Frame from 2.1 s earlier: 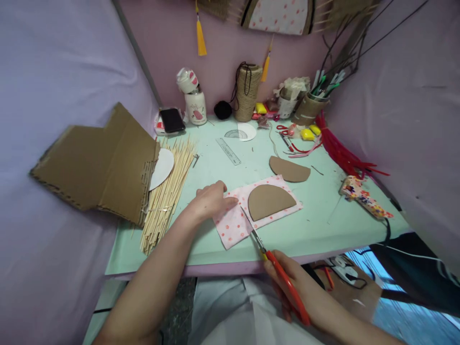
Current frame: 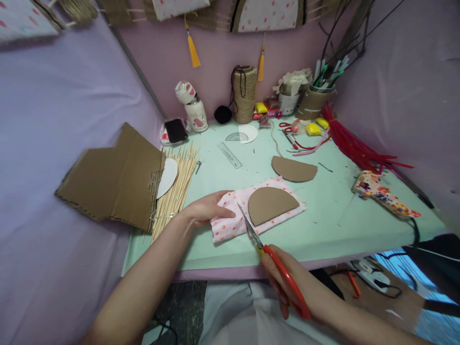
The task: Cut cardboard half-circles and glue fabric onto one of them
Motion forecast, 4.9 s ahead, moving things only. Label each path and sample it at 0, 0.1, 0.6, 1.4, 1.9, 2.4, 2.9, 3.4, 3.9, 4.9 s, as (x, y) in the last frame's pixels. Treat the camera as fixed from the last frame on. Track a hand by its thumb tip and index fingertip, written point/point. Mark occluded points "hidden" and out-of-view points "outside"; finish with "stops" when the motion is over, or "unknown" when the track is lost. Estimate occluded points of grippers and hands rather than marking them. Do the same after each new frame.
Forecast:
scissors with red and yellow handles: (264, 251) (264, 251) (263, 250) (261, 246) (259, 244) (257, 241) (257, 241) (256, 240) (255, 241) (254, 236)
left hand: (237, 217)/(240, 197) (236, 218)/(240, 197) (237, 213)/(237, 195) (238, 208)/(235, 195) (235, 207)/(232, 192) (234, 206)/(231, 191) (233, 205)/(231, 189) (233, 206)/(230, 189) (232, 201)/(229, 188) (232, 205)/(229, 190)
right hand: (256, 252)/(265, 269) (254, 251)/(265, 268) (258, 249)/(265, 271) (251, 246)/(259, 261) (254, 241)/(261, 264) (247, 238)/(254, 256) (255, 239)/(262, 270) (247, 239)/(252, 257) (248, 239)/(256, 260) (246, 234)/(256, 260)

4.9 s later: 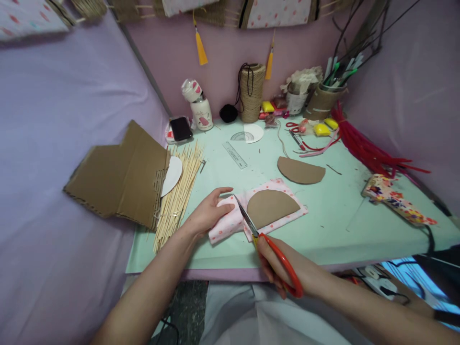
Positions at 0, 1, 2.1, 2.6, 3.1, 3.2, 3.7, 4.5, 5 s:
scissors with red and yellow handles: (259, 239) (276, 252) (245, 161) (249, 163) stops
large pink dotted fabric piece: (272, 210) (272, 210) (272, 210) (272, 210) (272, 210) (272, 210) (269, 207) (260, 210) (260, 211)
small pink dotted fabric scrap: (226, 220) (201, 198) (219, 172) (293, 200) hidden hidden hidden hidden hidden
brown cardboard half-circle: (272, 208) (272, 208) (272, 208) (272, 208) (272, 208) (272, 208) (267, 206) (283, 146) (285, 149)
left hand: (237, 205)/(234, 190) (201, 177)/(194, 163) (214, 168)/(207, 163) (241, 173)/(229, 162) (240, 205)/(239, 188) (241, 207)/(241, 193) (240, 203)/(240, 205) (241, 201)/(237, 192) (251, 197)/(245, 200)
right hand: (251, 236)/(261, 262) (274, 260)/(281, 280) (259, 167)/(251, 167) (298, 191)/(298, 199) (372, 263)/(359, 244) (327, 229)/(316, 219) (276, 207)/(275, 194) (266, 155)/(265, 152) (251, 169)/(252, 164)

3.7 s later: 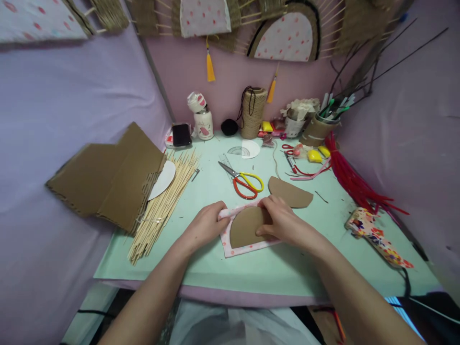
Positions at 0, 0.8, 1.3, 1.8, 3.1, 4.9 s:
large pink dotted fabric piece: (248, 230) (240, 232) (240, 233) (229, 195) (239, 197) (211, 195)
brown cardboard half-circle: (250, 226) (276, 168) stops
bunch of red pipe cleaners: (351, 181) (351, 181) (351, 181) (351, 181) (351, 181) (351, 155)
left hand: (225, 218)/(224, 221) (227, 217)/(225, 207) (237, 215)/(231, 216) (216, 179)/(214, 172) (219, 189)/(227, 181) (196, 189)/(198, 180)
right hand: (260, 228)/(261, 214) (258, 175)/(258, 171) (243, 185)/(244, 181) (255, 165)/(230, 182) (242, 184)/(247, 193) (349, 164)/(355, 158)

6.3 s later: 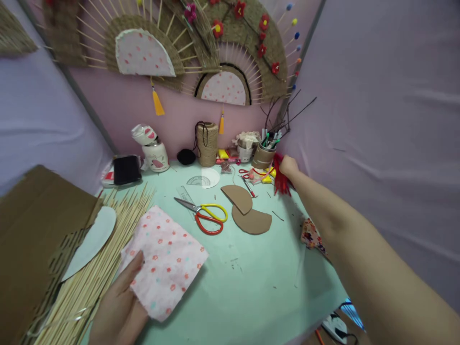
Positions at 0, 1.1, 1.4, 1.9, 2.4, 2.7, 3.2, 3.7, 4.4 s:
scissors with red and yellow handles: (203, 213) (203, 218) (223, 218) (228, 248) (226, 247) (225, 247) (226, 244) (228, 246) (225, 249)
large pink dotted fabric piece: (164, 261) (158, 250) (157, 218) (149, 219) (162, 223) (167, 228) (165, 225) (165, 223) (161, 225)
bunch of red pipe cleaners: (280, 172) (286, 183) stops
left hand: (145, 258)/(150, 235) (133, 248)/(147, 223) (123, 217)/(141, 200) (116, 218)/(139, 202) (131, 222)/(157, 202) (144, 227)/(164, 210) (144, 232)/(161, 206) (141, 230)/(157, 205) (138, 234)/(158, 209)
right hand: (275, 165)/(279, 162) (205, 228)/(213, 223) (223, 231)/(219, 233) (264, 237)/(222, 268) (259, 235)/(220, 268) (253, 238)/(220, 272) (245, 245)/(223, 275) (243, 238)/(227, 272) (237, 249)/(226, 275)

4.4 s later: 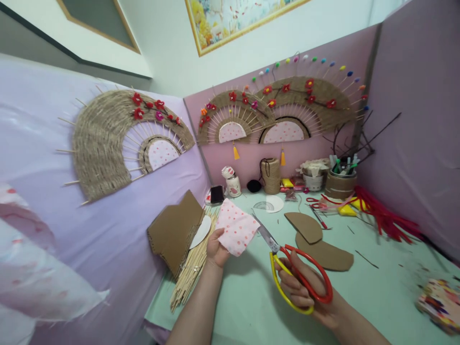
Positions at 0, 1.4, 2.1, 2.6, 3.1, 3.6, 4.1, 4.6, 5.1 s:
scissors with red and yellow handles: (280, 253) (279, 262) (280, 257) (282, 255) (284, 259) (282, 262) (283, 264) (288, 262) (293, 263)
large pink dotted fabric piece: (236, 227) (236, 232) (245, 236) (245, 234) (245, 234) (245, 235) (254, 241) (259, 244) (260, 243)
left hand: (224, 228)/(235, 216) (225, 233)/(234, 218) (231, 237)/(244, 224) (231, 237)/(241, 220) (231, 237)/(241, 221) (231, 238)/(241, 222) (240, 244)/(252, 230) (246, 247)/(258, 234) (246, 247)/(259, 232)
right hand: (288, 251)/(279, 269) (304, 252)/(277, 280) (298, 252)/(278, 275) (302, 251)/(280, 274) (292, 254)/(281, 280) (300, 258)/(279, 286) (307, 256)/(277, 278) (314, 254)/(284, 278) (305, 251)/(298, 291)

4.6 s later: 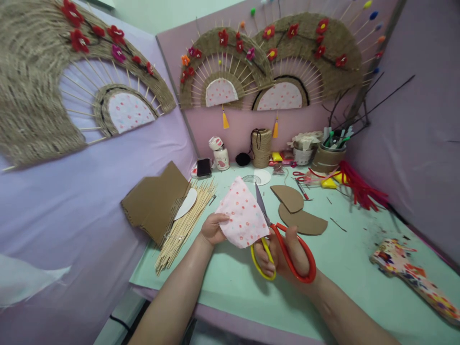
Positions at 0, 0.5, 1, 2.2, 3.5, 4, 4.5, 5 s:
scissors with red and yellow handles: (270, 232) (274, 232) (271, 237) (265, 235) (266, 236) (272, 232) (273, 210) hidden
large pink dotted fabric piece: (242, 215) (243, 214) (237, 210) (240, 215) (242, 222) (247, 226) (236, 217) (199, 193)
left hand: (229, 218)/(242, 206) (230, 218)/(243, 204) (212, 213)/(224, 202) (229, 206)/(239, 201) (229, 209)/(238, 206) (233, 211)/(243, 202) (216, 203)/(226, 194) (187, 195)/(190, 182)
right hand: (297, 224)/(264, 246) (287, 221)/(275, 256) (284, 240)/(265, 253) (299, 248)/(259, 250) (291, 246)/(262, 256) (288, 238)/(270, 254) (275, 211)/(278, 224) unknown

